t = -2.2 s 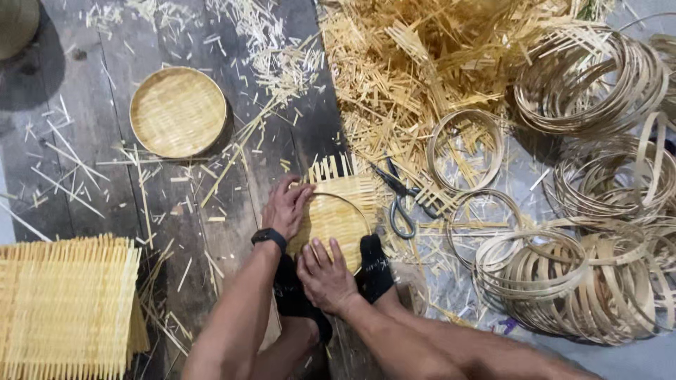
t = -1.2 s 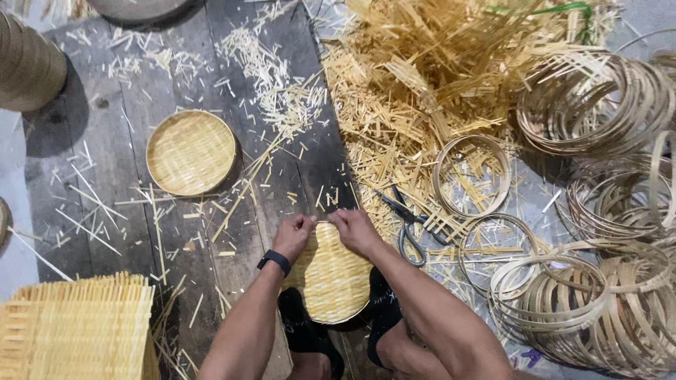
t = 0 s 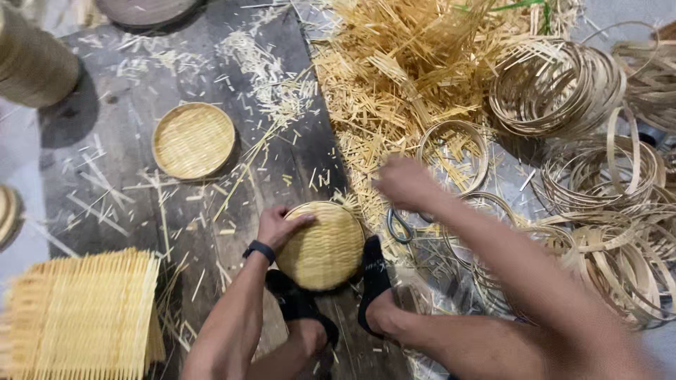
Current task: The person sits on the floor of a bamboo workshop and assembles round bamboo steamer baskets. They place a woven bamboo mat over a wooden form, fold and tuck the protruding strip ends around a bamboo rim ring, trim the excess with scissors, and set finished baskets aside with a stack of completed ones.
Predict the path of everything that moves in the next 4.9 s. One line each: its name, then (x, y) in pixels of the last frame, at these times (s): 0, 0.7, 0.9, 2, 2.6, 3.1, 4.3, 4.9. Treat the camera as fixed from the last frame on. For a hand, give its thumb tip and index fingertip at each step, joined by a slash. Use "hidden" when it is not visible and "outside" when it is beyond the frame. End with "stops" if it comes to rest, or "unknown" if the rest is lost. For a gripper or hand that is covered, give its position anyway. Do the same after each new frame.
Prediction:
round woven bamboo tray: (320, 246) (313, 245) (305, 242) (316, 245) (318, 241) stops
round wooden form with handle: hidden (312, 236) (306, 235) (318, 236) (320, 235) (326, 235) (325, 240) (324, 244)
metal scissors: (399, 216) (392, 202) (391, 202) (399, 212) (378, 253) (379, 232) (363, 216) (372, 218)
left hand: (309, 215)/(301, 214) (342, 248)/(294, 218) (335, 247)/(295, 211) (339, 256)/(318, 212) (339, 254)/(324, 212) (341, 265)/(338, 218) (350, 252)/(335, 219) (339, 268)/(343, 231)
right hand: (386, 186)/(389, 190) (399, 227)/(414, 207) (401, 223)/(401, 199) (409, 236)/(422, 212) (361, 255)/(367, 260) (381, 244)/(398, 225) (381, 221)/(391, 211) (379, 222)/(390, 209)

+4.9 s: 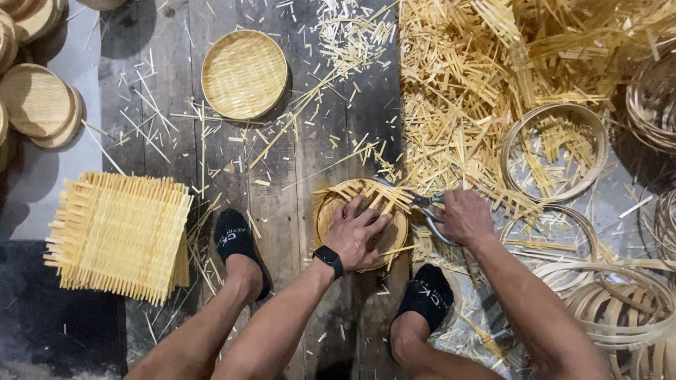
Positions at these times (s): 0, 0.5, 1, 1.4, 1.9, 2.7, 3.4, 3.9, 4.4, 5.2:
round woven bamboo tray: (361, 224) (362, 223) (362, 224) (358, 223) (358, 222) (358, 222) (358, 221) (362, 227) (363, 228) (374, 231)
metal scissors: (424, 203) (424, 213) (425, 207) (413, 198) (422, 199) (418, 202) (426, 203) (417, 206) (459, 183) (456, 180)
left hand: (374, 254)/(388, 216) (385, 243)/(342, 196) (372, 248)/(359, 193) (374, 250)/(364, 190) (372, 252)/(380, 207) (381, 250)/(387, 211) (365, 250)/(360, 196) (356, 255)/(377, 207) (343, 184)/(336, 184) (339, 203)/(335, 202)
right hand: (432, 213)/(449, 201) (427, 230)/(451, 211) (440, 212)/(452, 204) (427, 212)/(442, 202) (428, 210)/(449, 200) (425, 208)/(444, 206) (433, 210)/(450, 198) (422, 210)/(440, 196) (451, 216)/(485, 190) (413, 232)/(412, 234)

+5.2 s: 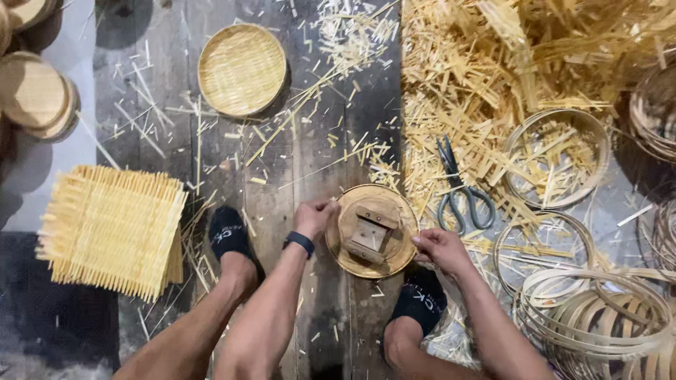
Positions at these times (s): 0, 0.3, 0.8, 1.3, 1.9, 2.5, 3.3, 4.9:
round woven bamboo tray: (371, 231) (370, 232) (372, 229) (368, 216) (342, 217) (328, 183) (245, 65) (238, 68)
round wooden form with handle: (371, 232) (370, 232) (371, 227) (387, 221) (416, 230) (440, 232) (464, 250) hidden
square woven bamboo mat: (113, 231) (113, 231) (113, 231) (113, 231) (113, 231) (113, 231) (113, 231) (323, 188)
left hand: (337, 202)/(332, 201) (339, 210)/(330, 206) (348, 254)/(349, 245) (346, 239)/(342, 218) (302, 183)/(305, 198) (345, 232)/(351, 211) (263, 119)/(266, 104) (334, 238)/(341, 215)
right hand: (410, 234)/(409, 235) (411, 231)/(412, 232) (406, 251)/(403, 254) (373, 262)/(422, 198) (434, 250)/(439, 208) (460, 249)/(465, 219) (479, 262)/(494, 231) (430, 206)/(418, 202)

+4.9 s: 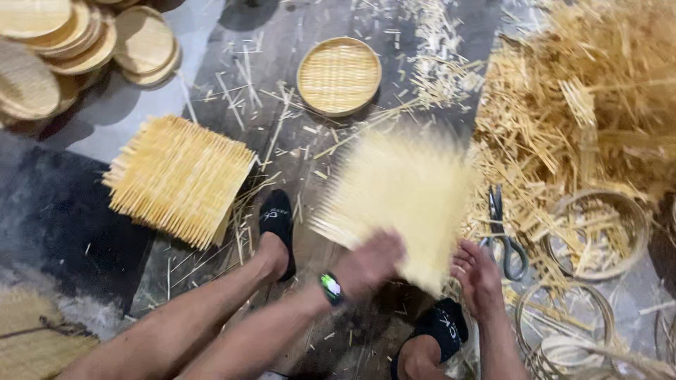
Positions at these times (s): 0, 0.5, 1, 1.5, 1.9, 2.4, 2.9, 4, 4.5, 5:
square woven bamboo mat: (396, 206) (409, 238) (409, 245) (415, 241) stops
thin bamboo rim ring: (597, 234) (597, 234) (597, 247) (590, 303) (580, 298) (551, 321) (490, 369) (420, 229) (406, 241) (406, 241)
left hand: (381, 254)/(394, 236) (360, 226)/(353, 216) (348, 228)/(332, 209) (323, 222)/(306, 203) (314, 221)/(298, 206) (353, 202)/(343, 182) (444, 214)/(436, 265) (362, 195)/(367, 201) (362, 223)/(357, 216) (365, 221)/(357, 220)
right hand: (473, 253)/(459, 246) (444, 257)/(450, 248) (552, 277)/(560, 274) (610, 339)/(620, 329) (627, 307)/(657, 307) outside (456, 281)/(462, 274) (475, 235)/(478, 229) (454, 247)/(461, 241) (450, 245)/(455, 244)

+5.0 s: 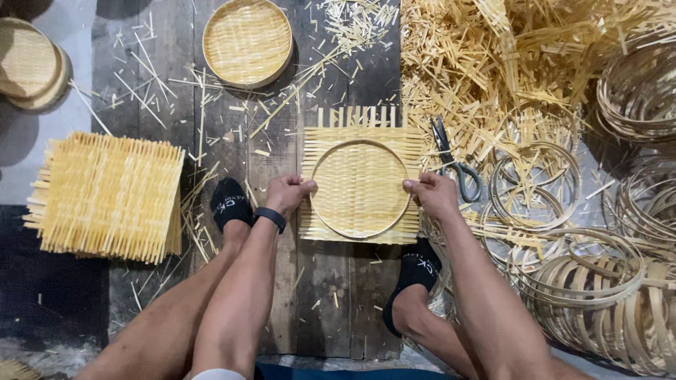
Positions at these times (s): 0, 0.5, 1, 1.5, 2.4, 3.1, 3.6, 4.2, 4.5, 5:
metal scissors: (450, 160) (450, 160) (450, 160) (450, 160) (450, 160) (450, 160) (450, 160) (443, 176) (460, 202) (386, 190)
square woven bamboo mat: (360, 182) (360, 182) (360, 182) (360, 182) (362, 189) (364, 193) (377, 170) (346, 187) (352, 187) (342, 192)
thin bamboo rim ring: (360, 189) (358, 186) (362, 187) (361, 194) (364, 197) (364, 200) (356, 195) (346, 189) (352, 191) (344, 193)
left hand: (317, 182)/(310, 183) (316, 180)/(309, 176) (320, 183)/(314, 179) (319, 182)/(310, 174) (358, 148)/(358, 150) (359, 145)/(353, 149) (356, 190)/(353, 170) (374, 205)/(342, 161) (368, 223)/(375, 177) (359, 216)/(330, 169)
right hand: (402, 181)/(408, 179) (403, 178)/(409, 171) (407, 180)/(414, 175) (398, 187)/(406, 176) (371, 149)/(370, 146) (384, 147)/(377, 166) (510, 181)/(518, 182) (436, 209)/(442, 196) (444, 217)/(449, 229) (380, 204)/(392, 220)

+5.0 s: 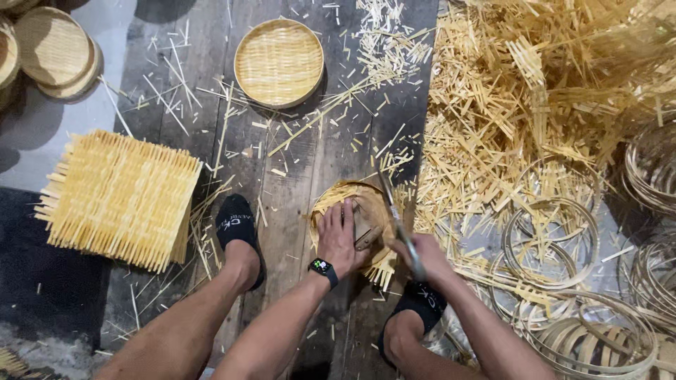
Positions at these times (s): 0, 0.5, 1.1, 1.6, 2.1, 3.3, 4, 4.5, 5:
round wooden form with handle: (357, 222) (372, 228) (375, 230) (371, 234) (372, 232) (367, 232) (362, 229) (369, 227) (369, 235)
metal scissors: (402, 232) (428, 241) (437, 234) (421, 221) (424, 219) (431, 227) (424, 221) (426, 219) (418, 217)
square woven bamboo mat: (357, 227) (373, 233) (371, 236) (367, 238) (369, 233) (365, 232) (361, 229) (368, 227) (368, 234)
thin bamboo rim ring: (357, 225) (372, 230) (372, 233) (368, 235) (369, 233) (365, 232) (361, 229) (368, 227) (368, 234)
left hand: (369, 249)/(346, 199) (393, 246)/(360, 200) (381, 257)/(373, 202) (366, 264)/(385, 210) (377, 258)/(367, 206) (382, 255)/(372, 215) (380, 254)/(373, 208) (379, 258)/(382, 205) (359, 262)/(395, 227)
right hand: (393, 242)/(403, 260) (432, 260)/(455, 254) (438, 243)/(454, 240) (436, 237)/(453, 229) (440, 234)/(450, 226) (429, 238)/(440, 226) (427, 228)/(442, 221) (432, 225)/(448, 216) (423, 235)/(446, 215)

